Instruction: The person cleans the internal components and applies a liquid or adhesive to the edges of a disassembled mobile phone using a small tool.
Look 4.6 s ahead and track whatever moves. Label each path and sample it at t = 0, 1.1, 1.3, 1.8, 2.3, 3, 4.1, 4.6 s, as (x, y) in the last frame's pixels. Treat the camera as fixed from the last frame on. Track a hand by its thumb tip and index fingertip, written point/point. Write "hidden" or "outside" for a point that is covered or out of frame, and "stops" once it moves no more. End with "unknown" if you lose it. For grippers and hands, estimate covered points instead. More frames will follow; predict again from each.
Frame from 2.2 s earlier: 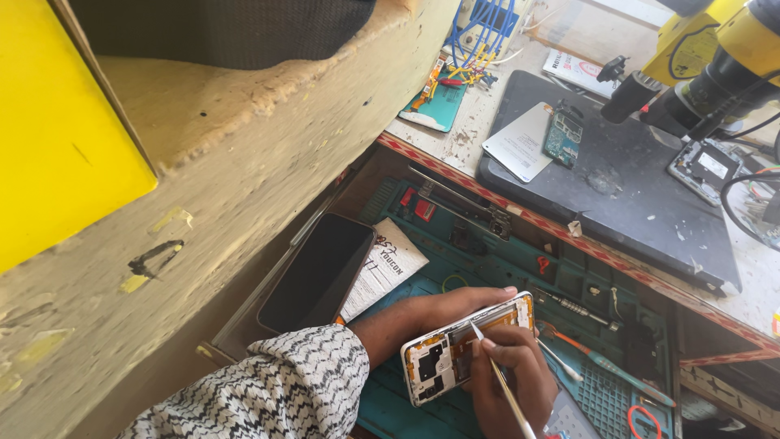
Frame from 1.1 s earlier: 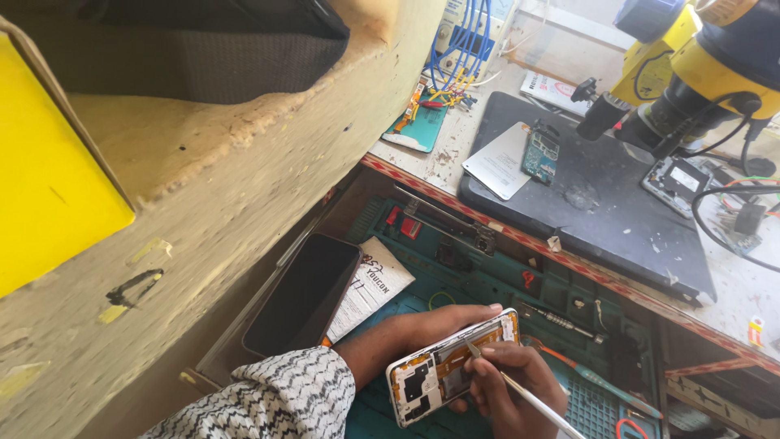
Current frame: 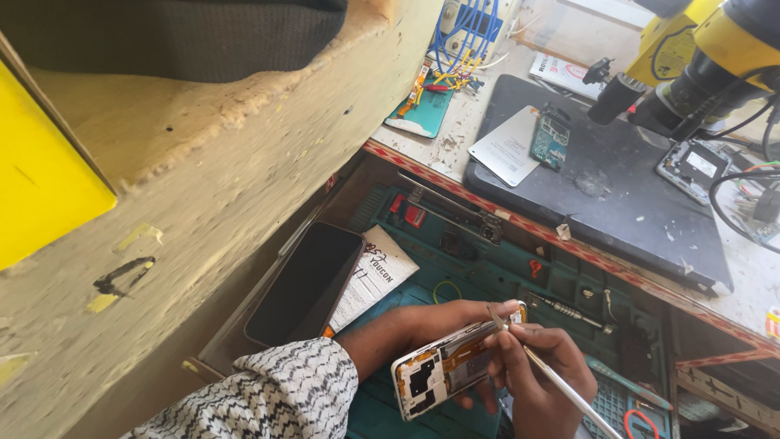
silver precision knife: (553, 377) (522, 379) (526, 381) (513, 402) (494, 402) (507, 400) (568, 360) (571, 348)
left hand: (508, 300)/(515, 356) (505, 300)/(517, 349) (504, 296)/(519, 360) (502, 298)/(517, 354) (508, 295)/(523, 353) (496, 301)/(507, 350) (495, 285)/(519, 352) (496, 285)/(514, 353)
right hand: (508, 336)/(511, 334) (496, 350)/(500, 331) (507, 352)/(506, 338) (486, 367)/(493, 353) (471, 368)/(477, 356) (480, 362)/(484, 347) (544, 334)/(528, 325) (543, 326)/(523, 325)

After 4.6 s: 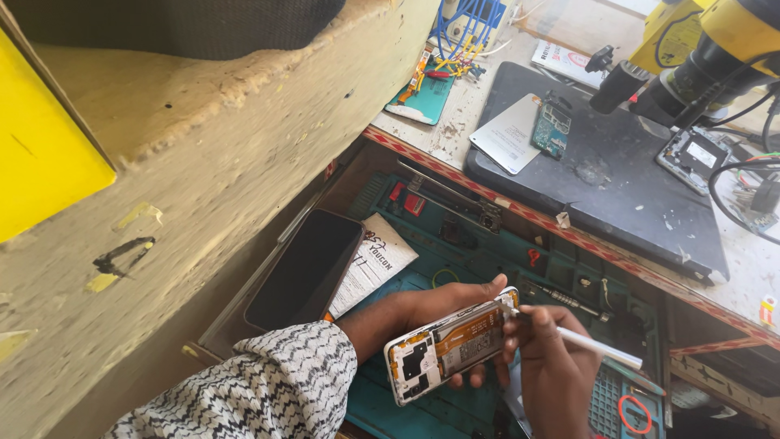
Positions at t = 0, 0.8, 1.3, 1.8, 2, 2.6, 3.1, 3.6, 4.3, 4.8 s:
silver precision knife: (572, 335) (578, 315) (563, 316) (570, 321) (571, 320) (573, 316) (562, 318) (569, 313) (577, 315) (563, 316)
left hand: (498, 274)/(515, 341) (499, 276)/(509, 355) (501, 274)/(497, 341) (501, 275)/(506, 350) (499, 276)/(505, 369) (498, 276)/(504, 368) (498, 271)/(494, 363) (496, 273)/(502, 367) (500, 276)/(501, 362) (502, 278)/(501, 361)
right hand: (544, 314)/(525, 314) (562, 304)/(537, 309) (544, 303)/(520, 308) (549, 307)/(528, 311) (553, 305)/(531, 311) (554, 302)/(531, 310) (539, 305)/(520, 310) (553, 298)/(531, 310) (554, 301)/(531, 311) (539, 303)/(517, 316)

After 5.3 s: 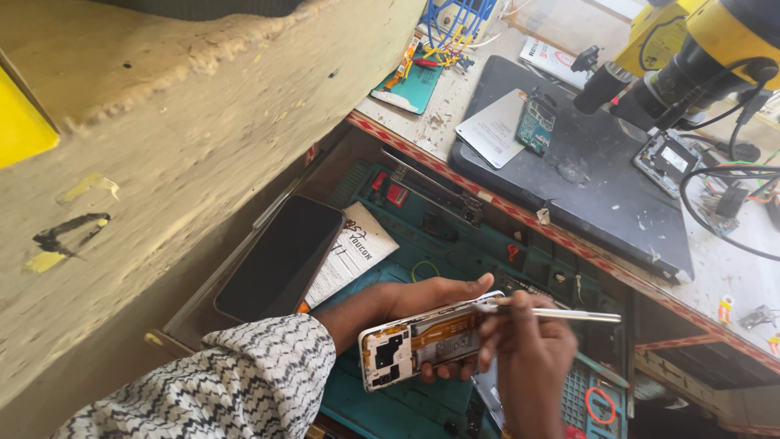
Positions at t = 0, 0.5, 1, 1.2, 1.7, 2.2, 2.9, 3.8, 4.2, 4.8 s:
silver precision knife: (546, 312) (558, 315) (555, 315) (558, 312) (560, 318) (548, 330) (545, 334) (536, 333) (550, 331) (545, 335)
right hand: (525, 298)/(503, 309) (539, 297)/(515, 305) (535, 300)/(509, 309) (537, 299)/(515, 310) (528, 303)/(507, 312) (509, 320)/(494, 316) (514, 323)/(501, 312) (500, 322)/(486, 314) (516, 317)/(499, 311) (503, 319)/(492, 312)

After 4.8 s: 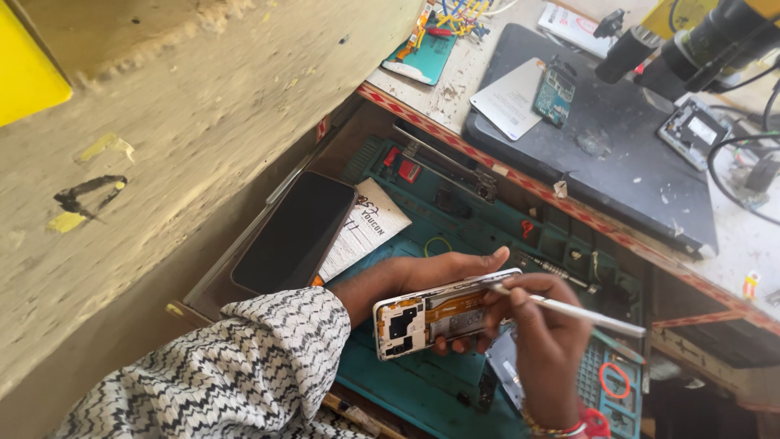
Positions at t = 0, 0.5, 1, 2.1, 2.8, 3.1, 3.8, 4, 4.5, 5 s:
opened white smartphone: (447, 313) (448, 310) (449, 307) (455, 307) (451, 282) (448, 283) (451, 294) stops
silver precision knife: (562, 307) (570, 313) (569, 305) (579, 302) (597, 304) (596, 305) (580, 315) (575, 308) (562, 301) (553, 300)
left hand: (501, 248)/(488, 333) (503, 244)/(491, 324) (500, 249)/(491, 324) (509, 242)/(510, 323) (493, 220)/(509, 271) (488, 220)/(502, 273) (497, 229)/(508, 301) (495, 231)/(508, 304) (496, 228)/(499, 302) (493, 225)/(497, 303)
right hand: (519, 292)/(506, 285) (528, 291)/(517, 281) (529, 288)/(516, 276) (556, 285)/(535, 276) (586, 282)/(565, 279) (584, 285)/(565, 279) (537, 289)/(540, 280) (532, 283)/(532, 278) (525, 283)/(521, 277) (517, 284)/(514, 279)

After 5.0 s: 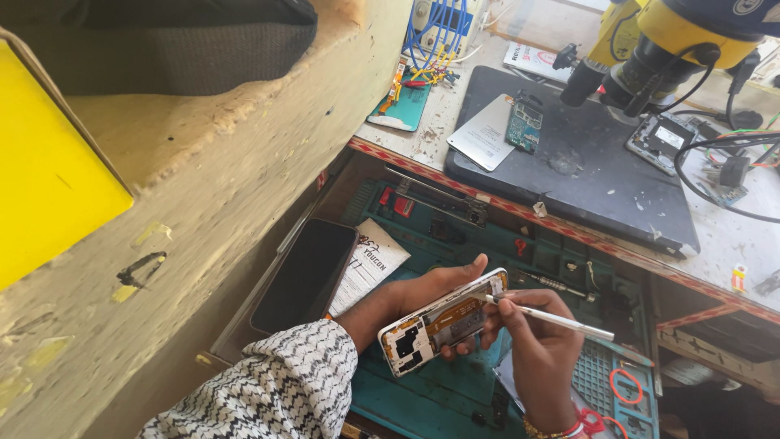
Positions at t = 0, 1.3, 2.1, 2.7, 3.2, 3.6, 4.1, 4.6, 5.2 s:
silver precision knife: (544, 316) (542, 310) (540, 309) (535, 312) (527, 313) (525, 314) (498, 317) (456, 324) (569, 331)
left hand: (479, 252)/(495, 325) (472, 254)/(487, 329) (473, 250)/(484, 327) (473, 252)/(480, 324) (475, 253)/(477, 321) (474, 254)/(475, 325) (471, 252)/(505, 316) (478, 271)/(491, 332) (477, 265)/(494, 323)
right hand: (507, 304)/(505, 299) (519, 300)/(508, 290) (517, 302)/(505, 293) (510, 304)/(500, 294) (500, 305)/(491, 296) (499, 305)/(490, 295) (493, 313)/(487, 288) (472, 308)/(459, 286) (594, 306)/(509, 307)

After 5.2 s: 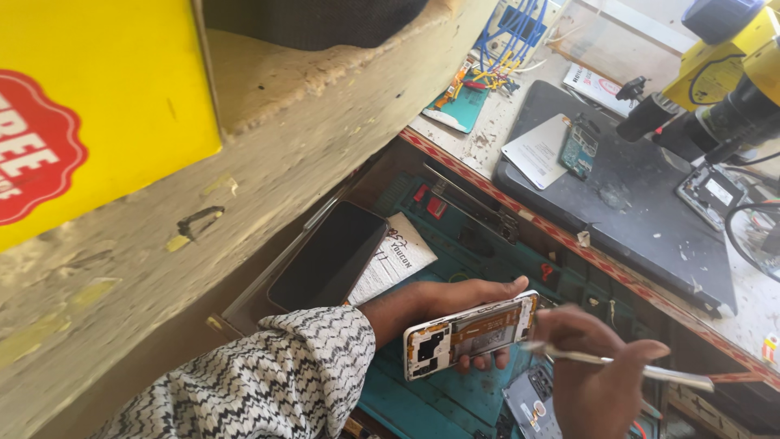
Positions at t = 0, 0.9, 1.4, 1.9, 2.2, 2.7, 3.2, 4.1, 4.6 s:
silver precision knife: (613, 363) (520, 376) (527, 382) (531, 378) (532, 375) (526, 378) (544, 373) (531, 380) (523, 377)
right hand: (652, 345)/(545, 326) (499, 347)/(502, 345) (502, 340)/(503, 346) (500, 341)/(500, 345) (503, 342)/(503, 341) (495, 342)/(496, 343) (511, 336)/(512, 331) (497, 346)/(497, 342) (490, 346)/(489, 346)

